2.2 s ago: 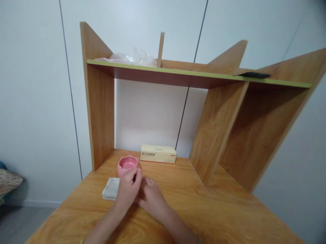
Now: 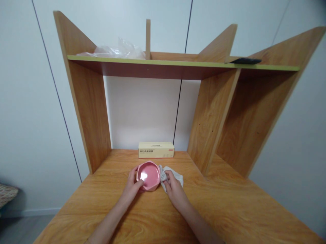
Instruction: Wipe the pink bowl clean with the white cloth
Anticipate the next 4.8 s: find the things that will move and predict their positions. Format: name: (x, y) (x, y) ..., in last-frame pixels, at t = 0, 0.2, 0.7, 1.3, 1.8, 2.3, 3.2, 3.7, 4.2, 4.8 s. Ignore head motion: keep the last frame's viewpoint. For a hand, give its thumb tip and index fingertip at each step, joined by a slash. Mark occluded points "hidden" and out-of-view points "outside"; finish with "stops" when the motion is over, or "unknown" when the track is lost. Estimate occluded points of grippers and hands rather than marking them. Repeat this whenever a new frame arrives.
pink faceted bowl: (148, 176) (150, 176) (155, 178) (156, 179) (156, 179) (154, 178) (151, 177) (150, 178) (153, 180) (154, 181)
white cloth: (171, 178) (171, 177) (171, 173) (173, 182) (173, 185) (173, 186) (170, 182) (170, 183) (173, 184) (173, 185)
left hand: (143, 181)/(140, 167) (145, 181)/(141, 165) (154, 188)/(148, 168) (156, 187)/(149, 173) (155, 187)/(149, 172) (155, 188)/(148, 171) (143, 171)/(145, 168) (143, 171)/(145, 168) (150, 180)/(147, 173) (155, 188)/(147, 170)
right hand: (165, 182)/(161, 176) (166, 180)/(163, 175) (170, 174)/(167, 169) (173, 174)/(166, 167) (172, 174)/(166, 171) (171, 174)/(165, 174) (167, 175)/(163, 170) (168, 175)/(162, 170) (169, 174)/(164, 172) (169, 174)/(164, 172)

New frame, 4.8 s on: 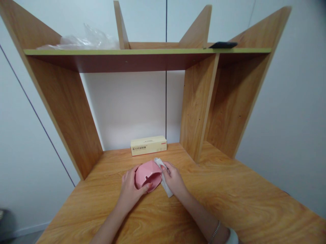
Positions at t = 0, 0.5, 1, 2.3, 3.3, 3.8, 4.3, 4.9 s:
pink faceted bowl: (148, 176) (147, 178) (144, 176) (144, 176) (143, 176) (141, 172) (145, 175) (147, 174)
left hand: (149, 183)/(140, 167) (147, 179)/(142, 167) (141, 180)/(137, 166) (143, 181)/(137, 168) (142, 179)/(137, 168) (138, 174)/(134, 168) (144, 182)/(137, 176) (150, 189)/(140, 179)
right hand: (162, 167)/(157, 166) (162, 169)/(157, 168) (162, 171)/(158, 170) (160, 172)/(155, 171) (161, 174)/(158, 172) (160, 173)/(157, 169) (163, 171)/(159, 167) (165, 169)/(161, 166)

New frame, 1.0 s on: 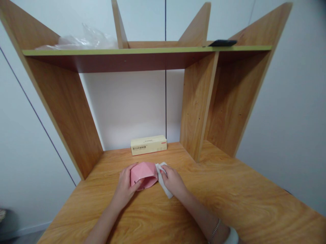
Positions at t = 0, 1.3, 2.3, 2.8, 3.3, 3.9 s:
left hand: (142, 180)/(137, 166) (143, 181)/(138, 168) (142, 179)/(137, 167) (138, 173)/(134, 168) (144, 182)/(138, 175) (150, 189)/(140, 178)

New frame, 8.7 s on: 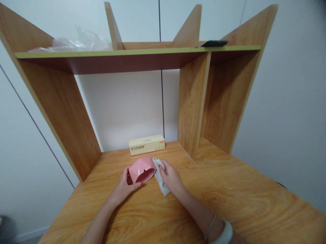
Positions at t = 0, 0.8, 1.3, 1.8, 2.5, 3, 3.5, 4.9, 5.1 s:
left hand: (143, 182)/(136, 168) (138, 175)/(131, 161) (136, 176)/(132, 164) (136, 174)/(133, 167) (141, 175)/(136, 167) (135, 170)/(135, 167) unknown
right hand: (161, 168)/(156, 164) (158, 170)/(153, 165) (158, 170)/(153, 165) (158, 171)/(153, 166) (159, 168)/(154, 162) (160, 172)/(156, 169) (162, 166)/(159, 160) (153, 182)/(150, 181) unknown

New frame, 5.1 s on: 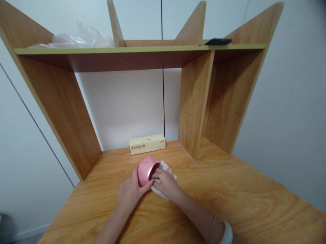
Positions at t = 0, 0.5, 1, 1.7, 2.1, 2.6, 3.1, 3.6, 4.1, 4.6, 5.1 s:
pink faceted bowl: (147, 170) (149, 170) (150, 172) (151, 172) (152, 172) (149, 173) (148, 170) (147, 175) (151, 178) (150, 170) (151, 178)

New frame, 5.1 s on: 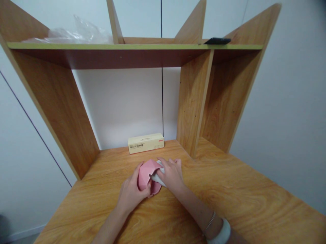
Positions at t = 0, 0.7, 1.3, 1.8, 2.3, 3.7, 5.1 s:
pink faceted bowl: (149, 176) (149, 174) (151, 169) (150, 176) (150, 171) (149, 174) (142, 168)
white cloth: (159, 176) (160, 176) (160, 174) (160, 173) (158, 174) (158, 176) (165, 171)
left hand: (147, 183)/(143, 162) (150, 181)/(142, 164) (154, 182)/(138, 160) (150, 182)/(142, 163) (153, 182)/(138, 162) (149, 182)/(141, 163) (137, 164)/(140, 169)
right hand: (158, 167)/(157, 161) (160, 167)/(158, 160) (163, 163)/(162, 167) (159, 165)/(159, 156) (162, 163)/(162, 169) (160, 164)/(159, 161) (170, 157)/(168, 158)

